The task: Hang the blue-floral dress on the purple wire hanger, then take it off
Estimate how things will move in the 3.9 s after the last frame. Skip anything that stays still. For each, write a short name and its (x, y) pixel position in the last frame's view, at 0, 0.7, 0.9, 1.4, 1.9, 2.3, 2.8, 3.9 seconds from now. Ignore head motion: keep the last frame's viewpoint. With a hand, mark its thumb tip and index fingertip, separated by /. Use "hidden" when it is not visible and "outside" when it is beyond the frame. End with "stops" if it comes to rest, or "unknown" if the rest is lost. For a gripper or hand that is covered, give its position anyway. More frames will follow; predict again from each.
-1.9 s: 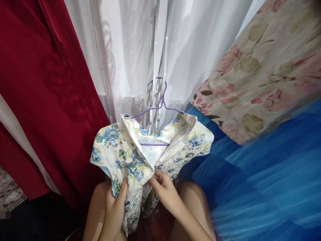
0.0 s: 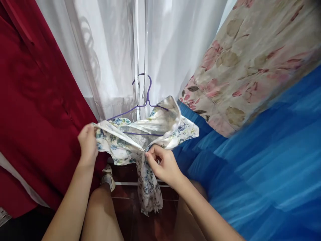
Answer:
blue-floral white dress: (145, 151) (175, 155) (172, 162) (159, 225) (137, 179) (144, 163) (133, 170) (124, 167)
left hand: (96, 126)/(99, 126) (161, 164)/(166, 168) (164, 165)/(175, 158) (135, 212)/(124, 205) (103, 144)/(104, 145) (107, 139)/(108, 136) (89, 139)/(91, 138) (93, 120)/(95, 116)
right hand: (148, 155)/(151, 160) (154, 178)/(152, 165) (156, 185)/(155, 185) (174, 223)/(166, 206) (166, 152)/(165, 156) (173, 138)/(171, 143) (159, 137)/(157, 140) (156, 151)/(151, 151)

